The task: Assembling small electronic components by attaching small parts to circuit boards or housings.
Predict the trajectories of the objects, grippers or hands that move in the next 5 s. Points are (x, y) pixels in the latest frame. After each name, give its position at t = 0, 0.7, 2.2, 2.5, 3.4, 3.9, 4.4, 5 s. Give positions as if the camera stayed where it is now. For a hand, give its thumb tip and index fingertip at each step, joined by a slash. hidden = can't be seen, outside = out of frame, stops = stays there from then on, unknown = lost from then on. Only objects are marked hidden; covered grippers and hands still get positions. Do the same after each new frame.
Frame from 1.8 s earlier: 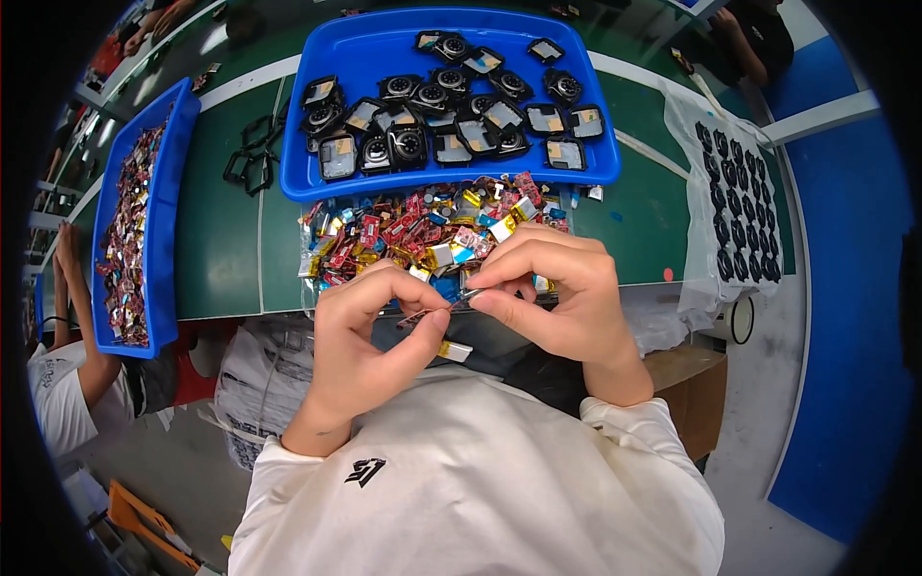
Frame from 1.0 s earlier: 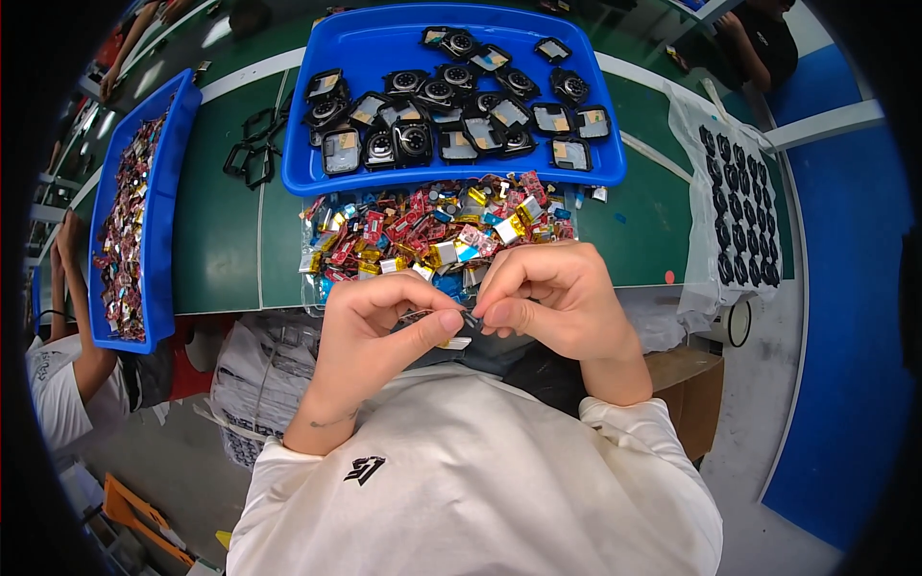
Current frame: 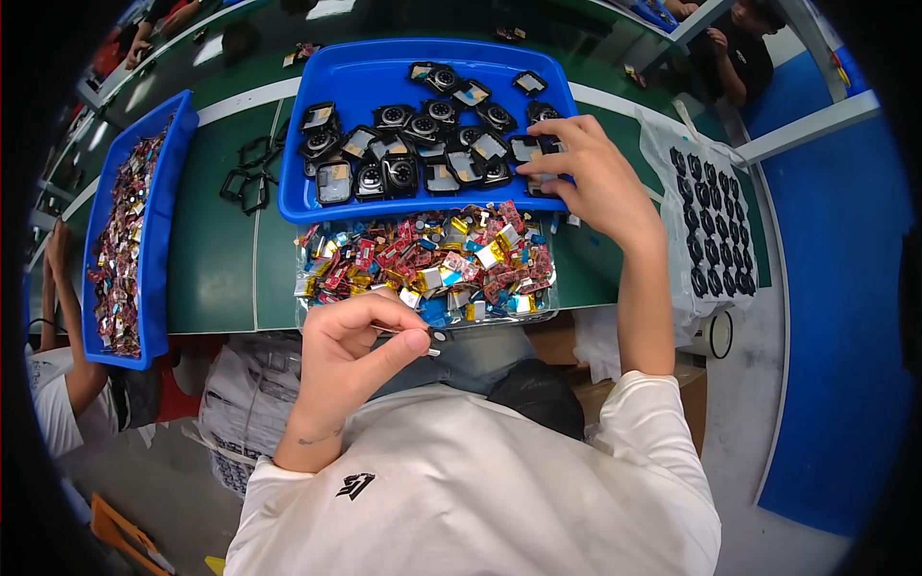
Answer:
red circuit board with battery: (403, 333) (377, 296) (433, 285) (434, 292) (437, 295) (432, 287) (569, 144) (661, 88)
black watch housing: (543, 183) (443, 264) (459, 264) (459, 267) (453, 291) (433, 281) (569, 158) (661, 89)
left hand: (420, 337)/(420, 331) (428, 280)/(419, 278) (441, 297)/(436, 275) (435, 303)/(427, 288) (437, 306)/(420, 282) (430, 303)/(419, 281) (306, 273)/(313, 251) (242, 259)/(234, 242)
right hand: (555, 177)/(537, 156) (458, 266)/(446, 220) (480, 263)/(476, 234) (476, 265)/(482, 239) (460, 307)/(476, 276) (460, 287)/(463, 266) (596, 227)/(572, 212) (673, 99)/(670, 91)

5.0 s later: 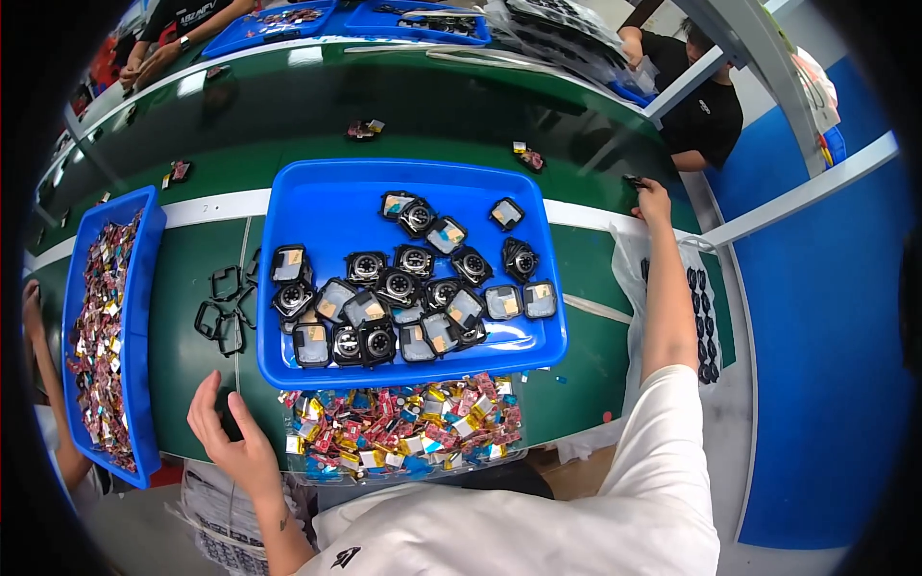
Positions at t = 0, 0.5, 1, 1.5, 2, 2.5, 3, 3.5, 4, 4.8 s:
red circuit board with battery: (634, 181) (623, 194) (623, 285) stops
black watch housing: (634, 181) (626, 194) (624, 287) stops
red circuit board with battery: hidden hidden hidden (377, 473) (393, 464) (392, 464) (376, 463) (363, 486) (334, 472) (358, 446)
black watch housing: (464, 307) (464, 307) (464, 307) (464, 307) (464, 307) (464, 307) (464, 307) (464, 307) (464, 307) (430, 391)
left hand: (227, 396)/(216, 376) (239, 419)/(254, 421) (292, 397)/(281, 392) (371, 475)/(361, 465) (379, 479)/(366, 473) (377, 467)/(367, 464) (385, 463)/(377, 448) (390, 482)/(388, 473) (366, 473)/(360, 467) (401, 441)/(397, 436)
right hand: (645, 189)/(642, 178) (643, 188)/(635, 173) (507, 401)/(497, 381) (396, 480)/(392, 465) (413, 463)/(408, 454) (415, 474)/(402, 445) (406, 460)/(399, 454) (420, 476)/(423, 473) (436, 416)/(444, 415) (435, 391)/(425, 359)

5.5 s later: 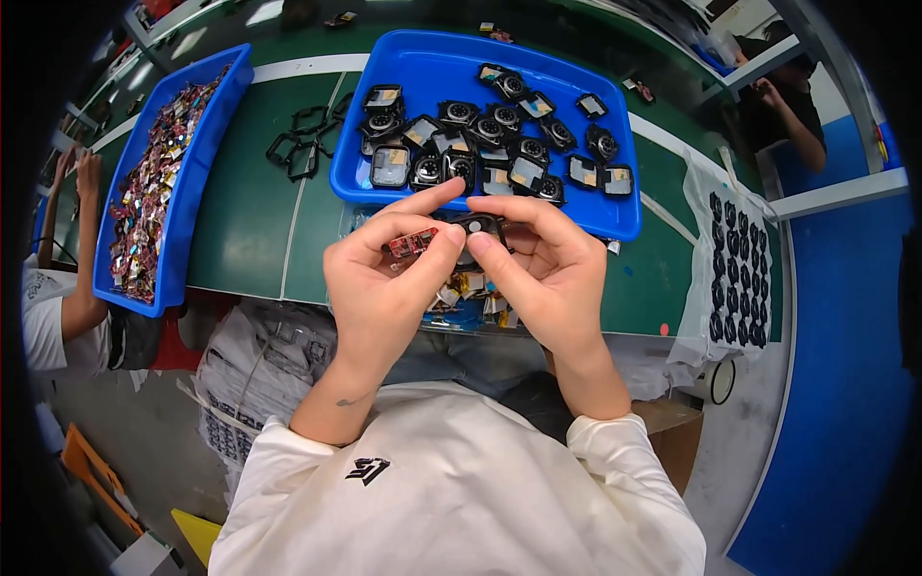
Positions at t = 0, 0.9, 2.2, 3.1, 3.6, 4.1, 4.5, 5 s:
red circuit board with battery: (413, 243) (463, 245) (604, 153) (702, 133) (710, 130) stops
black watch housing: (477, 235) (496, 234) (593, 166) (705, 133) stops
red circuit board with battery: hidden hidden hidden hidden (430, 236) (426, 259) (452, 263) (443, 264)
left hand: (454, 233)/(456, 228) (442, 262)/(442, 251) (401, 240)/(407, 201) (344, 228)/(341, 222) (412, 232)/(405, 226) (405, 222)/(396, 230) (417, 262)/(426, 239) (426, 271)/(415, 251)
right hand: (474, 241)/(474, 201) (496, 229)/(506, 200) (609, 195)/(597, 181) (705, 121)/(712, 119) (438, 262)/(463, 240) (435, 257)/(449, 242) (447, 280)/(454, 261) (448, 284)/(454, 269)

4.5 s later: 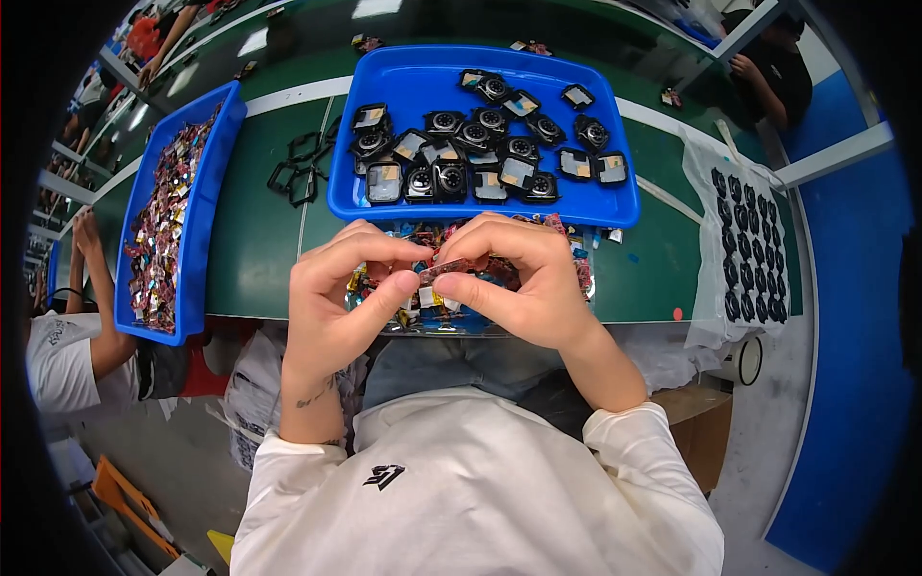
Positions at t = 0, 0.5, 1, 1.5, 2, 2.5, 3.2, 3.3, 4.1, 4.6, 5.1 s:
red circuit board with battery: (445, 269) (439, 271) (419, 284) (401, 305) (404, 295) (389, 291) (397, 277) (393, 277) (391, 275) (422, 273) (445, 269)
black watch housing: (516, 173) (516, 173) (516, 173) (516, 173) (516, 173) (514, 171) (464, 239) (455, 251) (452, 257) (451, 242) (462, 253)
left hand: (412, 272)/(418, 249) (423, 279)/(411, 261) (433, 301)/(418, 276) (444, 308)/(438, 300) (445, 299)/(440, 296) (429, 298)/(423, 296) (447, 266)/(444, 259) (439, 258)/(436, 252) (428, 260)/(424, 254) (436, 259)/(429, 249) (438, 278)/(432, 272)
right hand: (442, 286)/(448, 267) (446, 290)/(450, 274) (462, 273)/(462, 258) (471, 287)/(475, 287) (472, 266)/(470, 282) (528, 192)/(552, 177) (470, 240)/(465, 214) (463, 254)/(454, 225) (458, 268)/(446, 232) (466, 250)/(459, 228) (466, 247)/(470, 229)

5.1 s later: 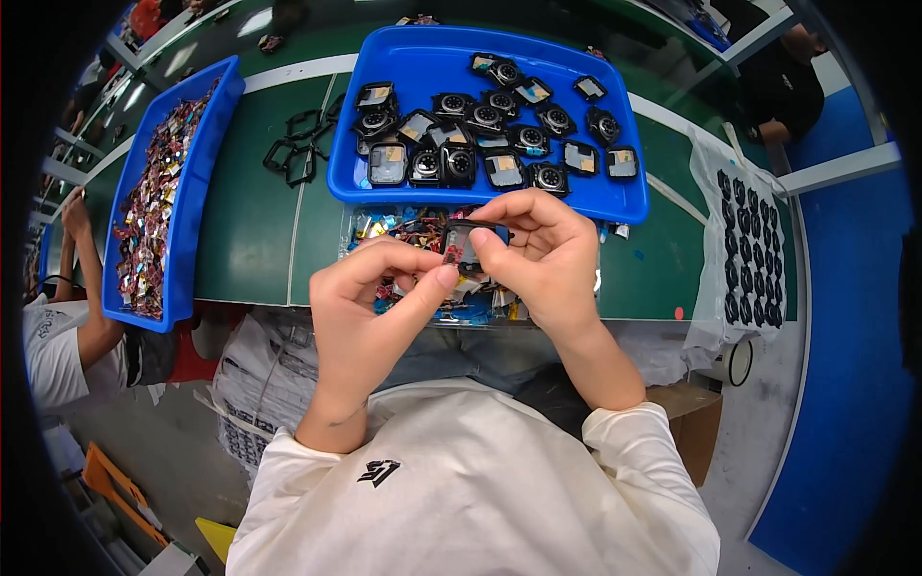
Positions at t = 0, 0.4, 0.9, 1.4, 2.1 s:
red circuit board with battery: (451, 258) (460, 253) (449, 244) (478, 249) (674, 79)
black watch housing: (471, 242) (476, 247) (465, 244) (479, 244) (674, 80)
left hand: (444, 268)/(437, 261) (451, 260)/(437, 247) (441, 254)/(430, 244) (463, 262)/(457, 251) (323, 214)/(321, 200)
right hand: (474, 236)/(479, 218) (470, 252)/(482, 231) (543, 184)/(547, 195) (510, 279)/(490, 260) (685, 93)/(680, 82)

